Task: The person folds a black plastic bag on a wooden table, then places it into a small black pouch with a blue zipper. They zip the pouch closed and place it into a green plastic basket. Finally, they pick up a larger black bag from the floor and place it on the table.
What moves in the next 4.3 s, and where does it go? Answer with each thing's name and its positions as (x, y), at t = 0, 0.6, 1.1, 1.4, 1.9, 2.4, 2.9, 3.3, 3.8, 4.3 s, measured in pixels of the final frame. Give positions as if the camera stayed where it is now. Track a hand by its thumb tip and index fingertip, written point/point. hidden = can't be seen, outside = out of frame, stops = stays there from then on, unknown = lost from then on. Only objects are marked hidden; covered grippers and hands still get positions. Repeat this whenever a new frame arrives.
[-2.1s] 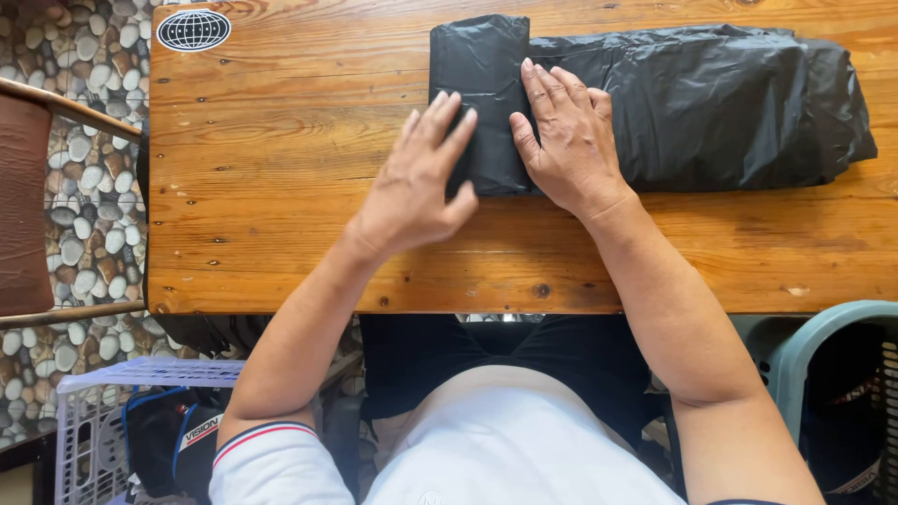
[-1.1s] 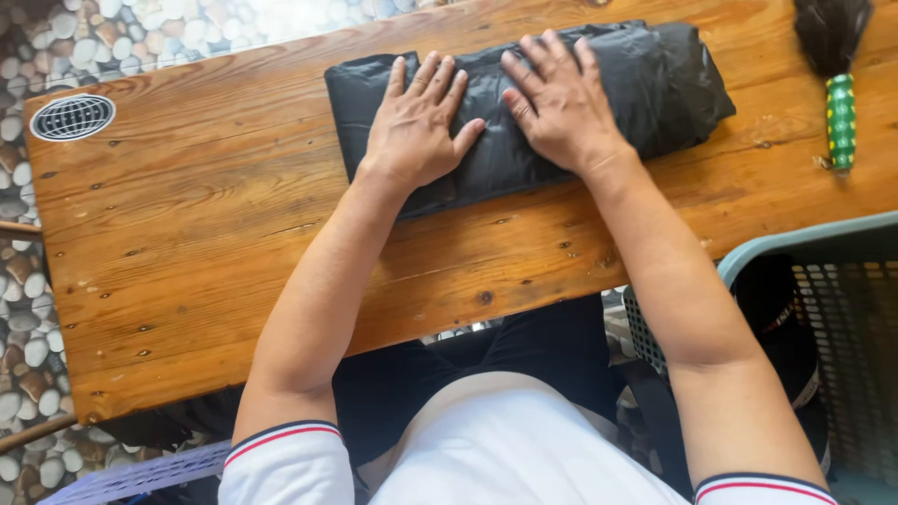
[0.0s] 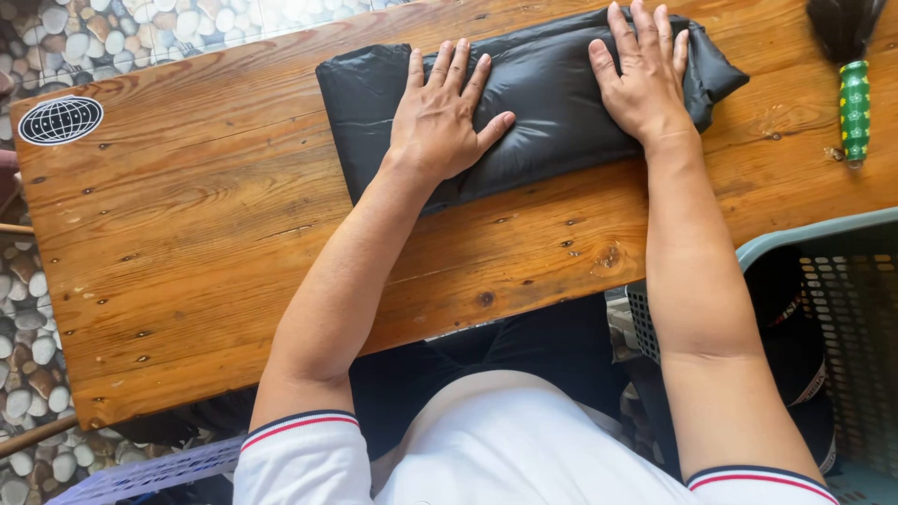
black plastic bag: (530, 112) (524, 107) (523, 108) (525, 104) (535, 94) (507, 93) (520, 105) (526, 101) (521, 102) (517, 105)
left hand: (515, 116)/(490, 54) (514, 117)/(487, 54) (514, 114)/(489, 51) (513, 113)/(487, 50) (512, 112)/(485, 49) (514, 111)/(487, 54) (514, 112)/(485, 51) (514, 111)/(484, 50) (544, 112)/(536, 63) (550, 109)/(541, 55)
right hand: (594, 48)/(610, 9) (660, 17)/outside (660, 157)/(650, 154) (628, 130)/(633, 144) (566, 131)/(579, 128) (560, 135)/(583, 98) (629, 92)/(633, 121) (528, 26)/outside (601, 6)/outside (684, 162)/(688, 146)

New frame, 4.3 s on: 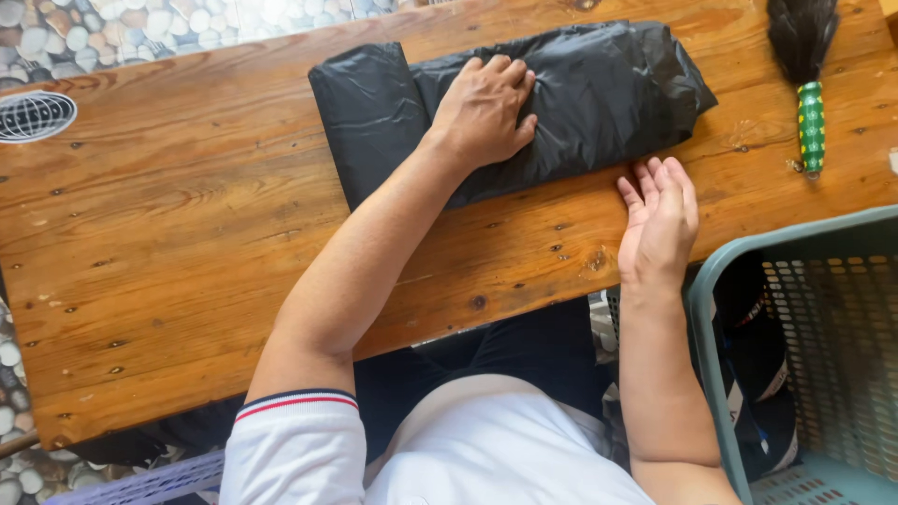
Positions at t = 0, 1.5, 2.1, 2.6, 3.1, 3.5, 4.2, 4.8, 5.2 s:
black plastic bag: (508, 115) (531, 106) (538, 106) (520, 99) (486, 106) (456, 118) (442, 115) (431, 122) (424, 118)
left hand: (540, 120)/(531, 68) (534, 71)/(543, 36) (529, 60)/(548, 39) (534, 68)/(539, 35) (541, 60)/(560, 44) outside/(548, 20) unknown
right hand: (667, 172)/(669, 157) (556, 141)/(563, 146) (560, 141)/(575, 128) (552, 144)/(560, 123) (560, 147)/(566, 110) (552, 161)/(542, 97) (533, 180)/(493, 111) (516, 169)/(487, 110) (502, 178)/(451, 111)

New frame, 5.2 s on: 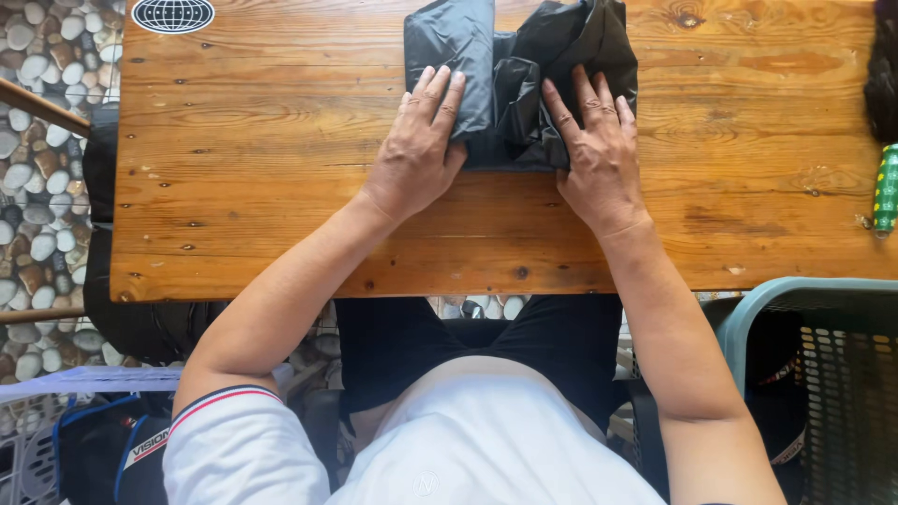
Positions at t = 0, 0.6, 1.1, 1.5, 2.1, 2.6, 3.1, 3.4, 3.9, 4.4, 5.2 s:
left hand: (456, 142)/(461, 79) (523, 148)/(476, 73) (521, 151)/(479, 80) (520, 150)/(481, 81) (519, 145)/(482, 79) (507, 131)/(484, 72) (511, 149)/(497, 90) (513, 149)/(498, 88) (524, 141)/(494, 81) (526, 80)/(510, 73) (532, 93)/(518, 82)
right hand: (574, 161)/(547, 82) (540, 171)/(524, 105) outside/(621, 26) (570, 11)/(602, 43) (519, 82)/(526, 29) (511, 84)/(525, 39) (537, 59)/(542, 15) (537, 89)/(567, 33) (511, 99)/(550, 41) (531, 90)/(547, 43) (627, 4)/(605, 28)

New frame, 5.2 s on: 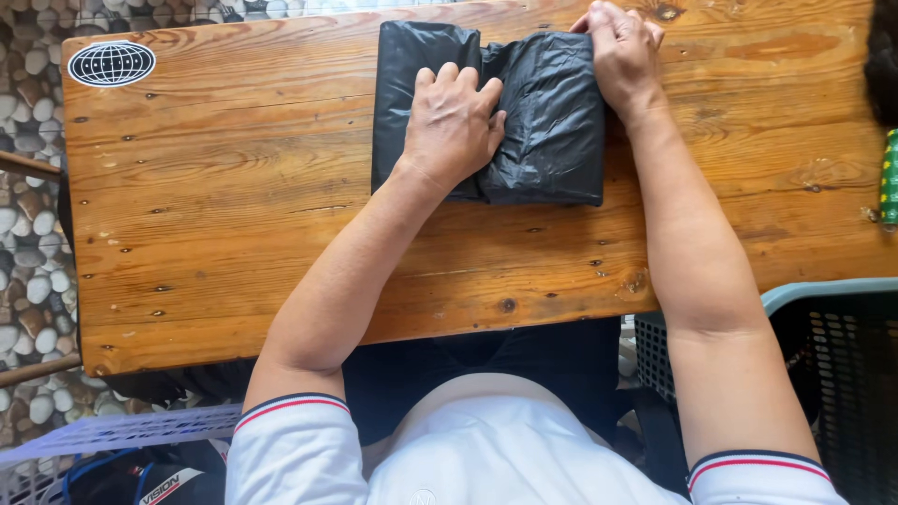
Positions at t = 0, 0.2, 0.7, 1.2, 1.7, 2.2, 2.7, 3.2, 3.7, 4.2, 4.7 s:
left hand: (502, 113)/(486, 102) (501, 112)/(485, 104) (500, 112)/(484, 103) (499, 110)/(482, 104) (497, 102)/(483, 101) (473, 207)/(445, 105) (489, 196)/(457, 112) (473, 149)/(455, 124) (473, 151)/(452, 123) (479, 164)/(455, 121) (480, 164)/(454, 120)
right hand: (597, 5)/(576, 31) (601, 14)/(599, 26) (579, 22)/outside (525, 87)/(556, 38) (498, 141)/(508, 88) (487, 150)/(493, 102) (485, 168)/(480, 107) (495, 149)/(495, 93) (521, 203)/(558, 119) (544, 204)/(581, 117) (558, 154)/(590, 140)

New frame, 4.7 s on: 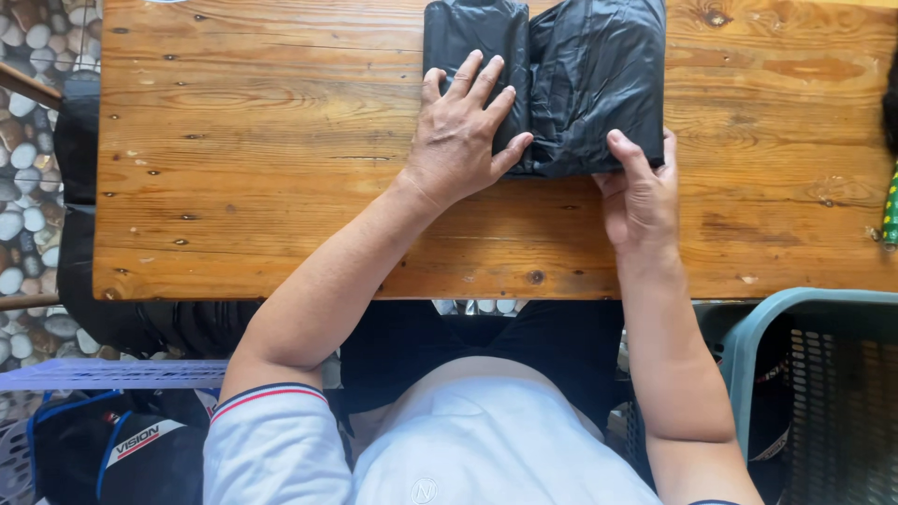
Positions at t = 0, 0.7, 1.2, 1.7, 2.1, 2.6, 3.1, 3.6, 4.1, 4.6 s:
black plastic bag: (544, 84) (490, 88) (470, 85) (539, 72) (542, 86) (530, 169) (532, 168) (550, 156) (556, 148) (557, 145)
left hand: (530, 135)/(509, 90) (474, 112)/(488, 84) (455, 48)/(430, 70) (485, 60)/(459, 7) (505, 84)/(472, 92) (568, 131)/(495, 136) (571, 78)/(512, 107) (541, 107)/(513, 90) (541, 164)/(502, 158) (551, 139)/(502, 48)
right hand: (609, 134)/(639, 126) (513, 150)/(538, 80) (511, 145)/(524, 79) (538, 96)/(574, 51) (576, 103)/(653, 43) (604, 70)/(616, 125) (572, 87)/(562, 113) (606, 77)/(595, 79) (579, 76)/(592, 109) (525, 63)/(551, 97)

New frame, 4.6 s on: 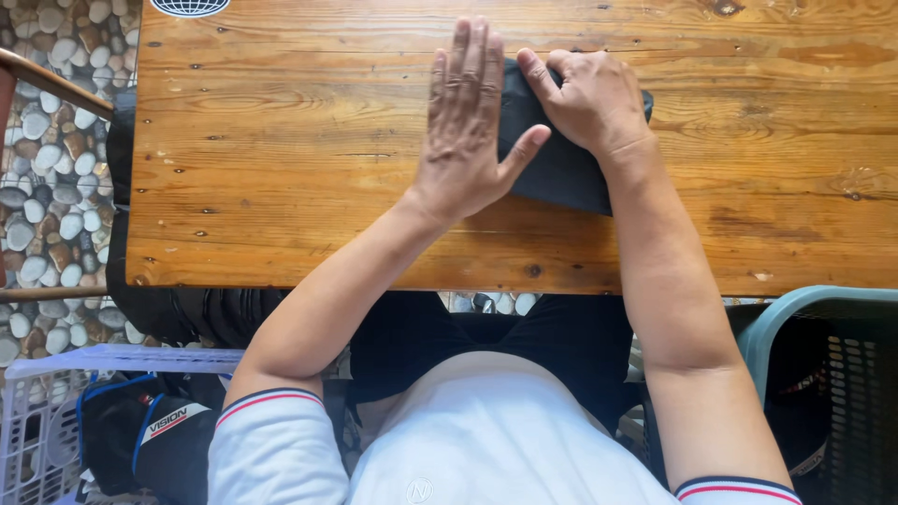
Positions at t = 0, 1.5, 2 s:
black plastic bag: (558, 137) (523, 99) (502, 84)
left hand: (548, 130)/(495, 41) (489, 73)/(471, 62) (437, 41)/(445, 49)
right hand: (523, 56)/(554, 90) (618, 15)/outside (564, 32)/(601, 47)

